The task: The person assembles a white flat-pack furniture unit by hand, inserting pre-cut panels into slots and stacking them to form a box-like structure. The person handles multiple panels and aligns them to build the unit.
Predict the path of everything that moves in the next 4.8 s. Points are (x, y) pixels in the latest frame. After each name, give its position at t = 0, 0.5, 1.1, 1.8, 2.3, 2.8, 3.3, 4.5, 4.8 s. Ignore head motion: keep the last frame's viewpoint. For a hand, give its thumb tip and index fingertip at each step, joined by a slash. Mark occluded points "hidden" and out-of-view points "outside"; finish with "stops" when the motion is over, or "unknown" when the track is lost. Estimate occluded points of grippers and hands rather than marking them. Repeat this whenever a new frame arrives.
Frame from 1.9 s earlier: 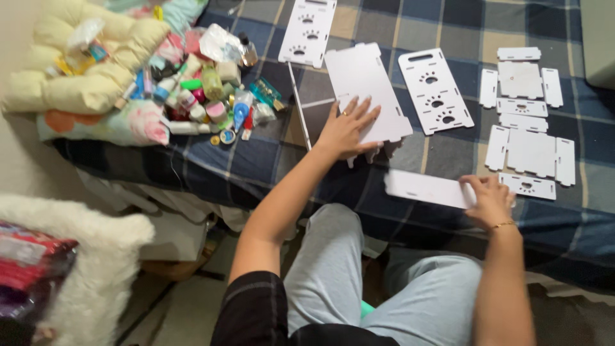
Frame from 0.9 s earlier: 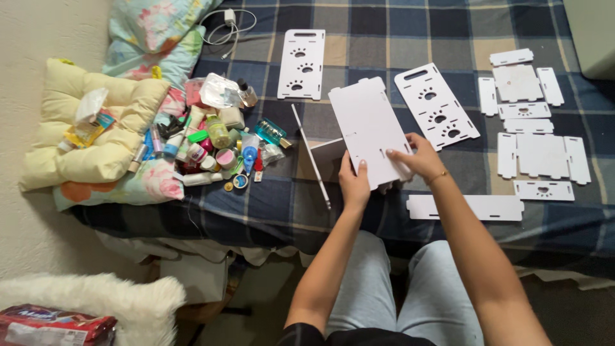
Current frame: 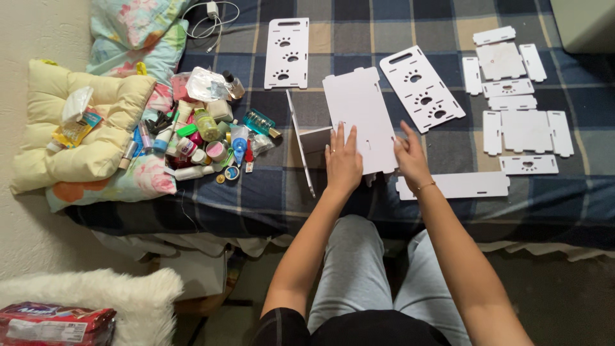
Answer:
long narrow white slotted panel: (454, 185) (454, 185) (454, 185) (454, 185) (454, 185) (470, 197) (408, 122) (318, 140) (319, 142)
left hand: (358, 152)/(354, 124) (376, 163)/(390, 138) (383, 164)/(389, 137) (388, 170)/(370, 129) (389, 167)/(372, 121) (318, 239)/(316, 224) (305, 189)/(303, 177) (312, 167)/(311, 164) (313, 169)/(311, 164)
right hand: (392, 144)/(396, 124) (387, 173)/(391, 163) (393, 179)/(393, 161) (363, 120)/(357, 102) (443, 166)/(438, 149) (469, 213)/(478, 183) (421, 138)/(417, 127) (326, 143)/(330, 137) (327, 145)/(333, 140)

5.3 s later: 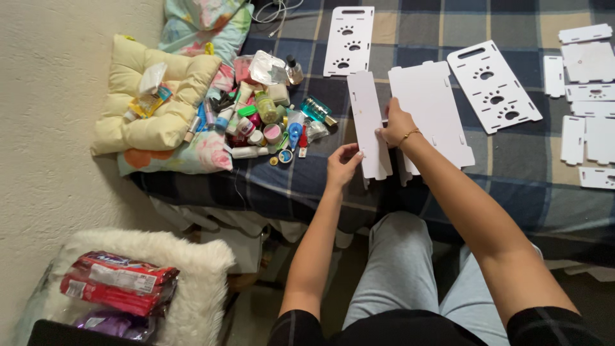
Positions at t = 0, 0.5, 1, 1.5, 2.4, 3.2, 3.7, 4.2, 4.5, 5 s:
long narrow white slotted panel: (369, 126) (371, 127) (367, 128) (367, 129) (370, 129) (375, 119) (379, 115) stops
left hand: (361, 153)/(358, 145) (352, 93)/(350, 91) (351, 95)/(350, 95) (358, 99)/(348, 84) (381, 123)/(361, 96) (369, 127)/(368, 115) (375, 123)/(354, 99) (454, 133)/(447, 94) (451, 135)/(445, 96) (447, 124)/(442, 87)
right hand: (378, 132)/(386, 110) (382, 128)/(368, 109) (375, 131)/(366, 109) (375, 130)/(370, 124) (416, 134)/(427, 108) (450, 136)/(449, 124) (458, 135)/(451, 125) (456, 137)/(459, 110) (495, 128)/(504, 129) (485, 117)/(496, 123)

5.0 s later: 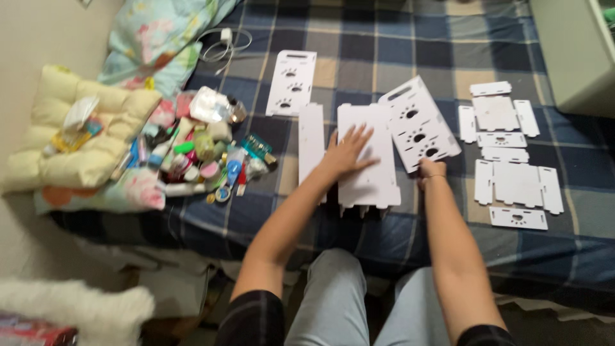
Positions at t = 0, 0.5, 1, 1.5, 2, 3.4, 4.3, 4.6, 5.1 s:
white paw-print side panel with handle slot: (420, 125) (472, 144) (357, 273) (357, 240) (357, 218) (355, 224) (354, 218) stops
left hand: (377, 163)/(371, 128) (284, 243)/(280, 219) (313, 274)/(303, 257) (312, 236)/(305, 231) (316, 213)/(306, 206) (314, 222)/(303, 218) (312, 214)/(302, 207) stops
right hand: (417, 153)/(428, 158) (473, 205)/(490, 192) (413, 275)/(410, 260) (403, 240)/(403, 235) (400, 216)/(406, 217) (401, 224)/(406, 221) (399, 220)/(404, 216) stops

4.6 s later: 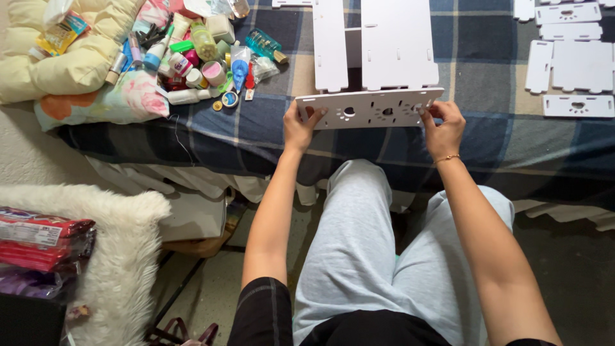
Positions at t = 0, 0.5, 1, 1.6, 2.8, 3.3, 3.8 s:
left hand: (326, 110)/(314, 104) (327, 111)/(315, 108) (326, 112)/(314, 108) (327, 113)/(314, 110) (325, 119)/(314, 117) (326, 123)/(315, 125) (327, 124)/(318, 125)
right hand: (420, 108)/(426, 105) (419, 109)/(425, 105) (417, 110)/(424, 106) (418, 111)/(424, 105) (420, 119)/(425, 113) (420, 123)/(426, 120) (421, 123)/(426, 120)

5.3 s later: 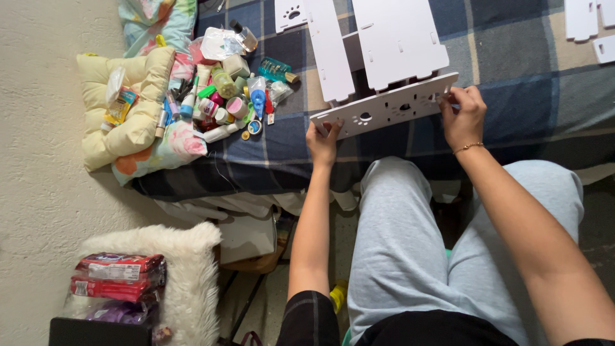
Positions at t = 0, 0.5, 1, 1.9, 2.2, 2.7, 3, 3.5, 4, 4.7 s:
left hand: (341, 121)/(331, 123) (341, 118)/(332, 120) (334, 116)/(325, 118) (332, 115)/(323, 119) (332, 116)/(322, 119) (332, 116)/(322, 119) (332, 117)/(322, 120) (326, 125)/(317, 126) (324, 131)/(321, 134) (323, 133)/(320, 131)

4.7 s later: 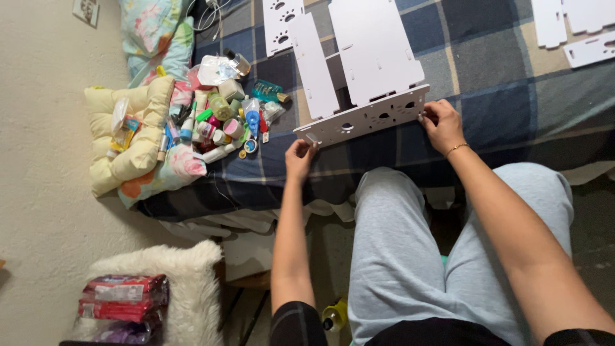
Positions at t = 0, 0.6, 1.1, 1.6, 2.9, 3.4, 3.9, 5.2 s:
white paw-print side panel with handle slot: (363, 117) (366, 117) (366, 119) (366, 119) (479, 111) (463, 111) stops
left hand: (314, 145)/(311, 143) (320, 80)/(290, 79) (329, 88)/(302, 88) (325, 85)/(302, 82) (306, 91)/(306, 99) (308, 94)/(306, 104) (299, 86)/(302, 97) (294, 56)/(297, 70)
right hand: (421, 117)/(422, 110) (415, 115)/(417, 107) (415, 117)/(415, 109) (414, 118)/(415, 111) (546, 43)/(552, 40) (331, 51)/(333, 47) (307, 58)/(318, 48) (311, 50)/(320, 48)

